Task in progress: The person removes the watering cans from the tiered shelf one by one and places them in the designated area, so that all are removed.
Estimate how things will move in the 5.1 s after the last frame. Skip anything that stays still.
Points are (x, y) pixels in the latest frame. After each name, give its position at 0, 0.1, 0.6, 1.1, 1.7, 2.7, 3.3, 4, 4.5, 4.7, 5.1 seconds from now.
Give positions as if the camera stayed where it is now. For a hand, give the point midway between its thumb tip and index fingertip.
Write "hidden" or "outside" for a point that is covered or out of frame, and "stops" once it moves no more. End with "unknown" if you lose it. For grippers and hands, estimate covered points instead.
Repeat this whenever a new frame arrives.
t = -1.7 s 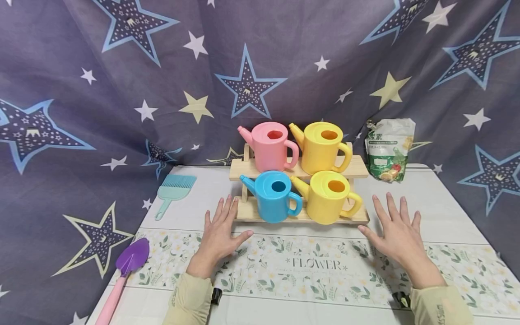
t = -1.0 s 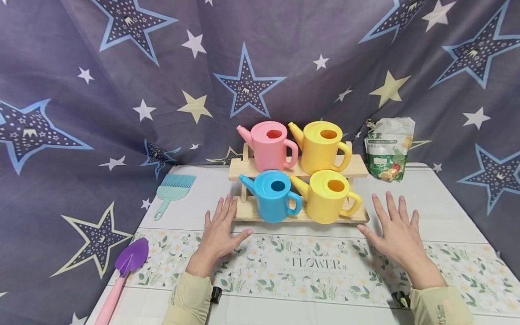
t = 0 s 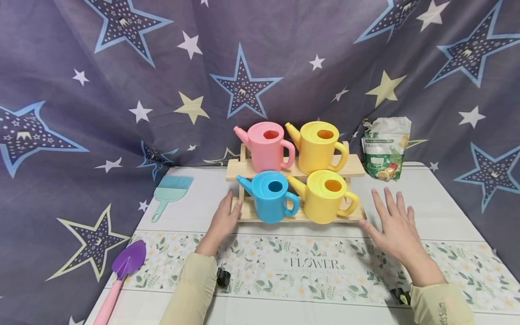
golden yellow watering can: (318, 147) (318, 147) (318, 147) (318, 147) (318, 147) (318, 147) (320, 145) (346, 143) (370, 148) (377, 151) (398, 156)
right hand: (361, 203) (361, 201) (362, 192) (357, 172) (344, 155) (334, 153) (338, 152) (367, 151) (392, 159) (400, 161) (423, 167)

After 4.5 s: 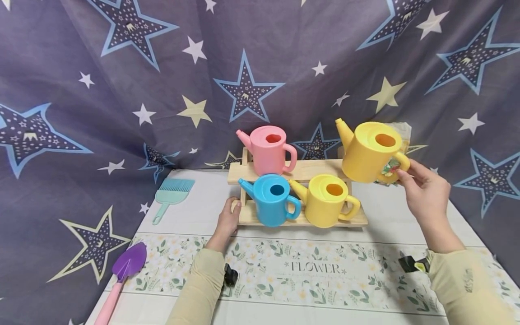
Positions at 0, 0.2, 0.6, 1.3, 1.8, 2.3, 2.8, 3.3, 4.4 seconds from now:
golden yellow watering can: (371, 153) (378, 155) (399, 160) (407, 175) (397, 182) (383, 184) (375, 184) stops
right hand: (393, 163) (401, 166) (424, 172) (430, 186) (416, 191) (401, 191) (391, 191) (388, 194) (362, 171)

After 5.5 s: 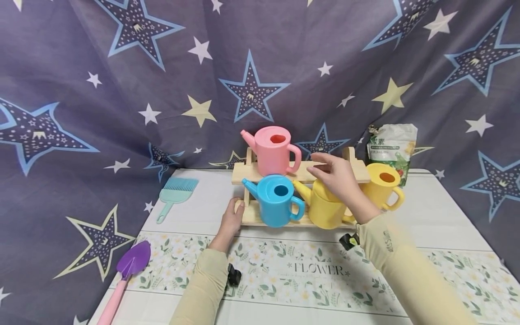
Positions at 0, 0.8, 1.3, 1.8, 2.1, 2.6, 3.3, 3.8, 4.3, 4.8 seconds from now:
pink watering can: (273, 151) (273, 151) (273, 151) (281, 145) (295, 140) (329, 136) (389, 146) (421, 161) (444, 173) (446, 180)
right hand: (304, 162) (291, 157) (291, 157) (301, 150) (316, 144) (352, 144) (415, 159) (450, 175) (472, 189) (476, 197)

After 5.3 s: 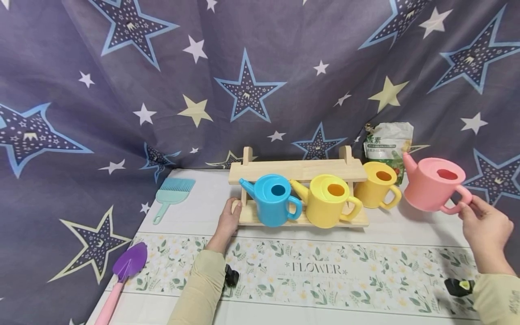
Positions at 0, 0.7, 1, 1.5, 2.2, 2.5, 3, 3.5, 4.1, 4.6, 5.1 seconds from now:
pink watering can: (432, 185) (422, 191) stops
right hand: (461, 197) (445, 202) (447, 205) (451, 199) (398, 203) (373, 208) (354, 208) (350, 208) (349, 208) (350, 209) (358, 214)

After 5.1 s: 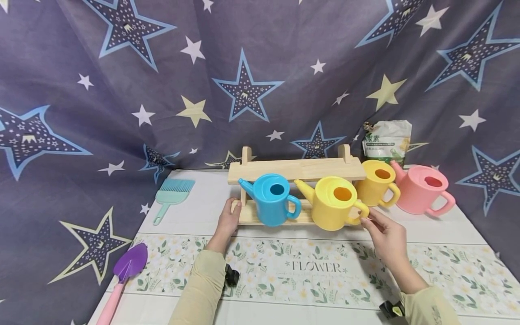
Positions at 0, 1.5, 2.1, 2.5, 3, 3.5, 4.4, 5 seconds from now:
light yellow watering can: (333, 203) (384, 209) (402, 212) (400, 216) (396, 220) stops
right hand: (357, 212) (411, 222) (429, 226) (428, 230) (423, 233) (422, 235) (418, 217) (390, 214)

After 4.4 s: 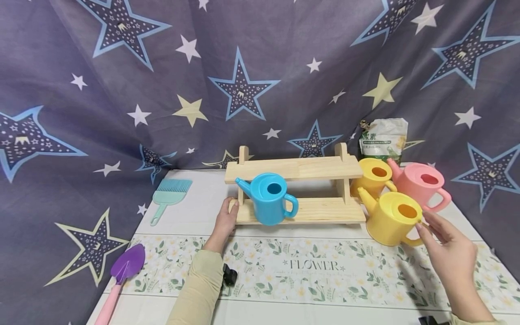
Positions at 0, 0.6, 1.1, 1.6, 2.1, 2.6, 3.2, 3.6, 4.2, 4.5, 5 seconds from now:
blue watering can: (269, 199) (269, 199) (269, 199) (269, 199) (269, 199) (269, 199) (269, 199) (269, 198) (271, 198) (274, 198) (286, 200)
right hand: (415, 214) (386, 211) (364, 211) (343, 208) (324, 206) (302, 205) (289, 204) (286, 204) (288, 205) (292, 205) (304, 208)

